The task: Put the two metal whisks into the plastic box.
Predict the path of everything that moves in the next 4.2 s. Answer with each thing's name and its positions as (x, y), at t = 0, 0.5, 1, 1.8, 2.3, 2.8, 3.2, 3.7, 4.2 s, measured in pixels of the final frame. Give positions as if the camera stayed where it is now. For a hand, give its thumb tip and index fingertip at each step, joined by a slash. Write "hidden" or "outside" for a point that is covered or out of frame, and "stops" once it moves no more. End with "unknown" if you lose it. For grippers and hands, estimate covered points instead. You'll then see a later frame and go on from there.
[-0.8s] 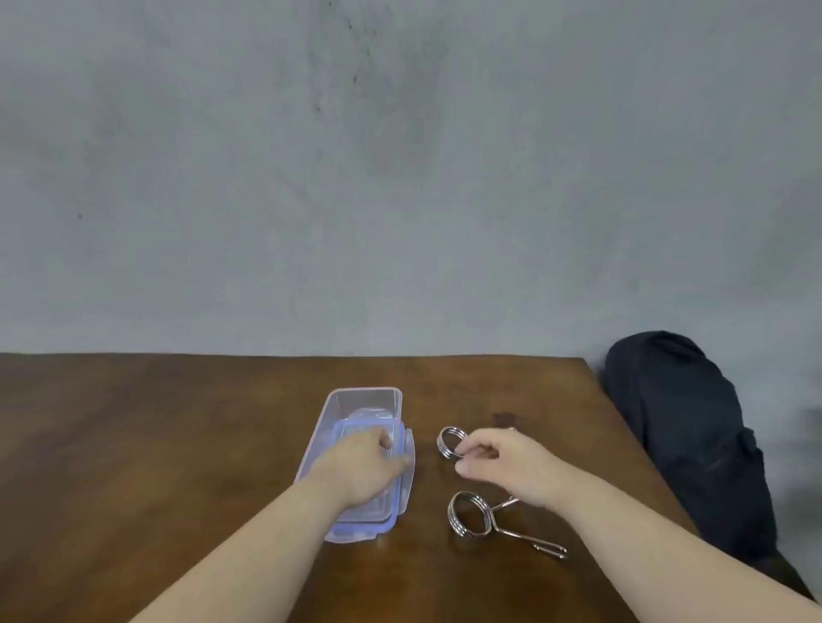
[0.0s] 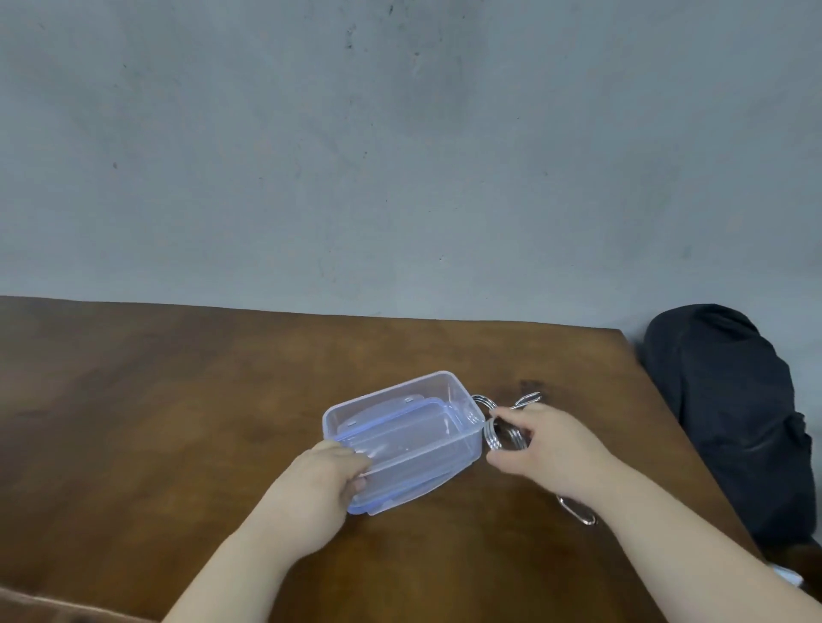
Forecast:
clear plastic box: (405, 434) (396, 441) (395, 450) (442, 427) stops
clear lid with blue rim: (408, 456) (403, 460) (403, 465) (443, 455) (445, 443) stops
coiled metal whisk: (529, 452) (453, 406) (383, 395) (382, 418) (397, 384) stops
coiled metal whisk: (498, 410) (498, 410) (498, 410) (498, 410) (498, 410) (537, 414) (554, 410) (422, 375) (437, 412)
left hand: (357, 473)/(354, 490) (371, 491)/(374, 488) (382, 511)/(340, 415) (406, 480)/(393, 393) (408, 473)/(393, 388) (405, 466)/(401, 401) stops
right hand: (487, 452)/(484, 406) (426, 413)/(418, 356) (383, 408)/(365, 362) (397, 453)/(384, 433) (484, 347)/(470, 346) (543, 439)/(523, 419) (557, 433)/(559, 418) (422, 400)/(423, 377) (439, 438)/(436, 408)

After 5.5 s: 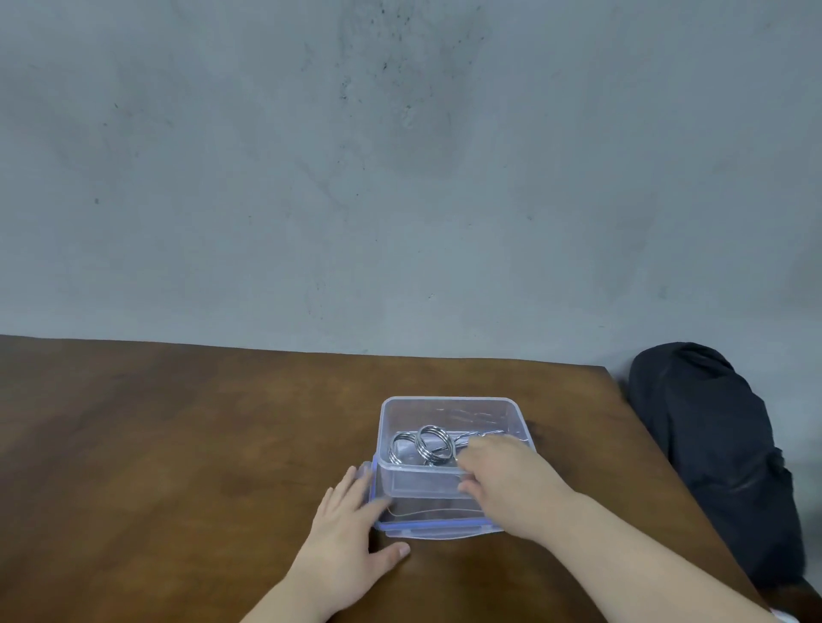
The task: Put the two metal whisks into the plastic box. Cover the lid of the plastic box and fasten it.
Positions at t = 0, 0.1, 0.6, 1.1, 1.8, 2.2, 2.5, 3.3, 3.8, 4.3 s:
clear plastic box: (455, 446) (461, 430) (479, 440) (474, 479) (487, 479) stops
clear lid with blue rim: (443, 497) (441, 494) (418, 547) (449, 488) (483, 463) stops
left hand: (410, 542)/(402, 483) (406, 543)/(410, 524) (371, 449)/(359, 476) (376, 395)/(381, 422) (416, 421)/(415, 439) (420, 417)/(421, 430) (421, 420)/(420, 430) (418, 411)/(420, 420) (421, 417)/(423, 428) (427, 428)/(433, 406)
right hand: (457, 473)/(473, 481) (464, 461)/(476, 469) (487, 474)/(512, 479) (514, 459)/(514, 472) (535, 401)/(557, 426) (530, 407)/(533, 430) (533, 410)/(538, 433) (532, 405)/(533, 426) (532, 406)/(532, 429) (538, 420)/(519, 413)

